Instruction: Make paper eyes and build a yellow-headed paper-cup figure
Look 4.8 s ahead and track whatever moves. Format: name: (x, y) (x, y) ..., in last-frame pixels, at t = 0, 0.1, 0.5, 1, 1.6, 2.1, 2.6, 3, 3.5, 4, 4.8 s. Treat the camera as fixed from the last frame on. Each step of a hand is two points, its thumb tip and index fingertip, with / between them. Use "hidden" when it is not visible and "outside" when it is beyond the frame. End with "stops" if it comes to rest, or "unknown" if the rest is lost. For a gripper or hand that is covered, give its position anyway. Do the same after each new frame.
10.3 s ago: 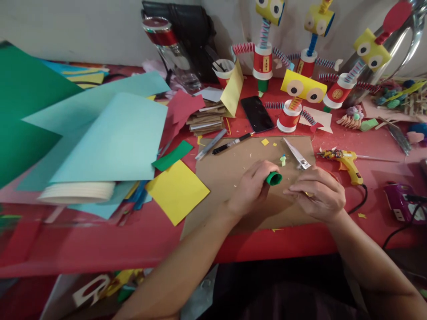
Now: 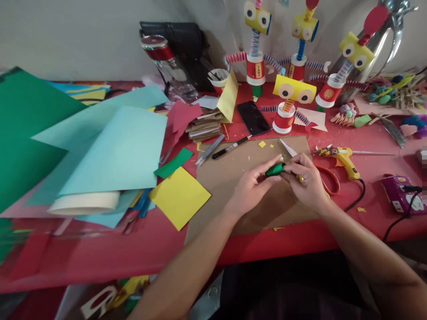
green paper tube: (275, 170) (275, 170) (276, 171) (270, 163) (272, 160) (273, 163) (277, 163) (276, 168) (271, 163) (275, 165) (276, 165)
left hand: (281, 176)/(282, 158) (281, 176)/(286, 163) (280, 176)/(281, 164) (274, 167)/(274, 155) (274, 167)/(271, 156) (270, 167)/(260, 159) (277, 172)/(273, 154) (274, 165)/(280, 162) (263, 159)/(271, 153) (268, 162)/(273, 156) (274, 168)/(272, 171)
right hand: (282, 171)/(279, 177) (281, 172)/(277, 178) (284, 171)/(286, 168) (285, 168)/(285, 174) (304, 155)/(304, 179) (301, 157)/(301, 169) (279, 172)/(283, 164) (284, 172)/(274, 164) (285, 166)/(283, 163) (285, 163)/(282, 170) (283, 165)/(284, 171)

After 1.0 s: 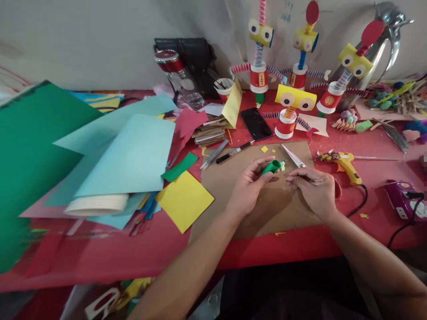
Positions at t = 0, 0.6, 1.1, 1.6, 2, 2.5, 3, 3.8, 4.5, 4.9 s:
left hand: (275, 172)/(275, 160) (275, 171)/(272, 161) (272, 172)/(262, 164) (278, 177)/(275, 160) (275, 170)/(281, 167) (265, 163)/(273, 158) (270, 167)/(275, 161) (276, 173)/(273, 176) (274, 174)/(271, 181) (278, 174)/(275, 180)
right hand: (286, 173)/(286, 179) (304, 161)/(304, 184) (301, 163)/(302, 174) (280, 177)/(284, 169) (285, 176)/(275, 169) (286, 171)/(284, 168) (286, 168)/(283, 174) (284, 170)/(285, 175) (282, 170)/(285, 177) (282, 172)/(284, 179)

